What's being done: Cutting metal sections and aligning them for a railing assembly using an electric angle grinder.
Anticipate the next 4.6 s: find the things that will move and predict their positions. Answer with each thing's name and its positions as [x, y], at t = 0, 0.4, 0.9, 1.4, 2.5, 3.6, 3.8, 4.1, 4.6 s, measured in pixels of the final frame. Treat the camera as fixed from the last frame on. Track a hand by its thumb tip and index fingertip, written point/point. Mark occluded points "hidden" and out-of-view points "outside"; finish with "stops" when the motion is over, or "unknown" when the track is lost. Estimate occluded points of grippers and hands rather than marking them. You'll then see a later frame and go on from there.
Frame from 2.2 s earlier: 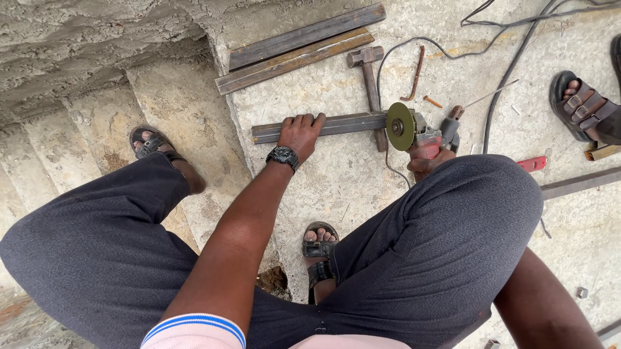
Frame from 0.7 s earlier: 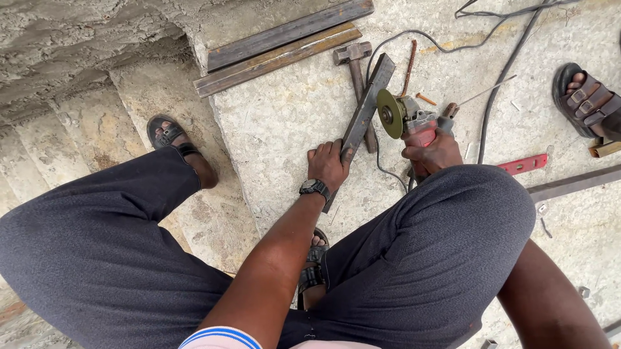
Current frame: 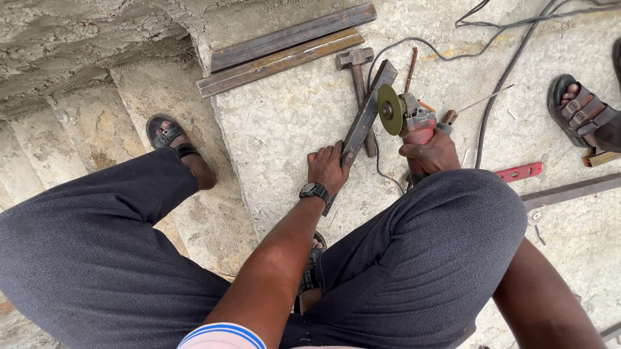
red angle grinder with green disc: [416, 131] [417, 125] [417, 119] [416, 112] [416, 124] [415, 125] [417, 132] [439, 135] [422, 143]
square steel tube with mitred end: [357, 136] [357, 134] [357, 135] [357, 136] [356, 135] [357, 135] [355, 142] [321, 118] [279, 121]
short angled steel tube offcut: hidden hidden hidden hidden hidden [382, 72] [383, 74] [362, 53] [362, 53]
left hand: [350, 154]/[340, 143] [351, 154]/[341, 142] [351, 154]/[341, 142] [350, 153]/[341, 142] [349, 154]/[340, 141] [351, 153]/[343, 141] [352, 152]/[344, 140] [331, 136]/[315, 115] [370, 193]/[379, 166]
right hand: [403, 153]/[412, 142] [405, 148]/[413, 137] [405, 144]/[416, 135] [403, 138]/[412, 128] [403, 148]/[415, 138] [404, 148]/[413, 139] [406, 155]/[415, 147] [410, 144]/[414, 138] [424, 142]/[413, 138]

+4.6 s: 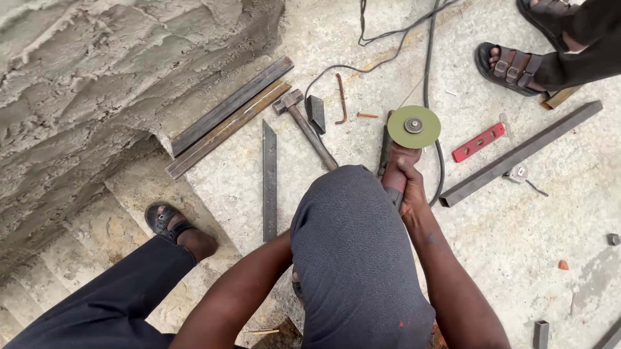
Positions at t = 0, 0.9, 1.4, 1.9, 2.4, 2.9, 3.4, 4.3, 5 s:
red angle grinder with green disc: [402, 161] [453, 237] hidden hidden hidden hidden hidden hidden hidden
square steel tube with mitred end: [270, 182] [255, 173] [231, 158] [155, 76] outside hidden hidden hidden hidden
left hand: [373, 220]/[373, 193] [268, 205]/[246, 193] [218, 186]/[225, 168] [108, 82]/[197, 106] outside/[50, 175] unknown
right hand: [399, 161]/[391, 159] [447, 232]/[449, 229] unknown

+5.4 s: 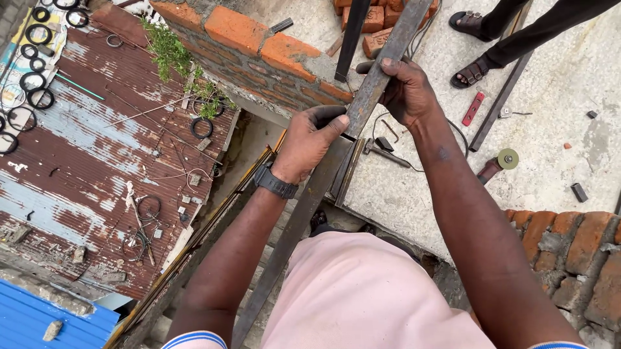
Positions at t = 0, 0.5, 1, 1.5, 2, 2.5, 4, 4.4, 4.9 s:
square steel tube with mitred end: [387, 63] [379, 63] [373, 73] [373, 66] [384, 50] [381, 53] [384, 50] [385, 51] [392, 51]
left hand: [346, 122]/[344, 112] [344, 118]/[341, 110] [335, 118]/[333, 113] [331, 122]/[332, 121] [330, 121]/[329, 119] [329, 128]/[327, 125] [326, 115]/[328, 129] [327, 115]/[330, 126] [330, 114]/[334, 126]
right hand: [385, 62]/[375, 55] [380, 58]/[371, 48] [381, 57]/[374, 43] [378, 51]/[374, 41] [379, 48]/[376, 40] [376, 55]/[368, 49] [380, 48]/[371, 45] [381, 48]/[373, 45] [387, 50]/[380, 49]

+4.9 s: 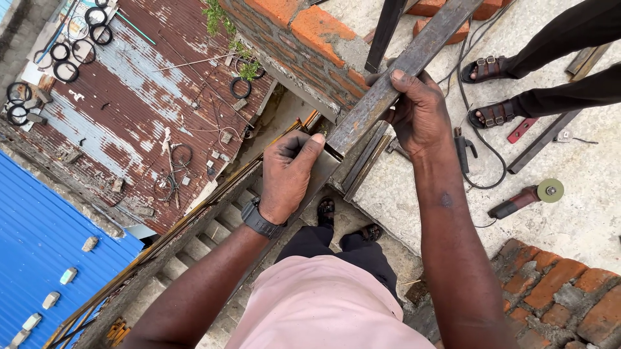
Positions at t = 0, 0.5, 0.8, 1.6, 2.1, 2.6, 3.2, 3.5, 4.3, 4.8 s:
red angle grinder with green disc: [525, 198] [525, 198] [525, 198] [525, 198] [525, 198] [517, 158] [537, 156] [508, 128] [418, 132] [427, 130]
square steel tube with mitred end: [403, 74] [442, 141] [406, 190] [373, 186] [373, 184] [371, 173] [378, 189] [378, 189] [378, 189] [381, 179]
short angled steel tube offcut: hidden hidden [412, 118] [393, 138] [418, 146] stops
thin black grinder power cord: [484, 226] [484, 226] [484, 226] [421, 136] [408, 138] [394, 137] [404, 149] [404, 144] [404, 144] [452, 168]
left hand: [318, 140]/[321, 152] [397, 202]/[401, 165] [394, 208]/[394, 174] [378, 192]/[362, 189] [378, 185]/[365, 184] [378, 176]/[364, 175] [427, 181]/[419, 174] [450, 161]/[449, 151] [447, 167]/[426, 161] [384, 183]/[375, 177]
right hand: [396, 76]/[390, 68] [445, 119]/[418, 139] [406, 178]/[401, 203] [434, 137]/[438, 134] [461, 154]/[470, 143] [506, 176]/[515, 180] [524, 170]/[525, 162] [503, 133]/[501, 116] [419, 141]/[417, 138] [428, 141]/[431, 134]

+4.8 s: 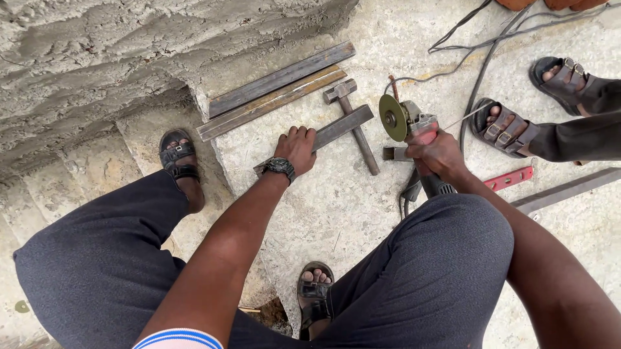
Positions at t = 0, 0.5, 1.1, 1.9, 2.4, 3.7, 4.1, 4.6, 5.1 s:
right hand: [410, 152]/[419, 149] [403, 156]/[413, 151] [402, 157]/[408, 151] [399, 156]/[409, 151] [397, 155]/[405, 153] stops

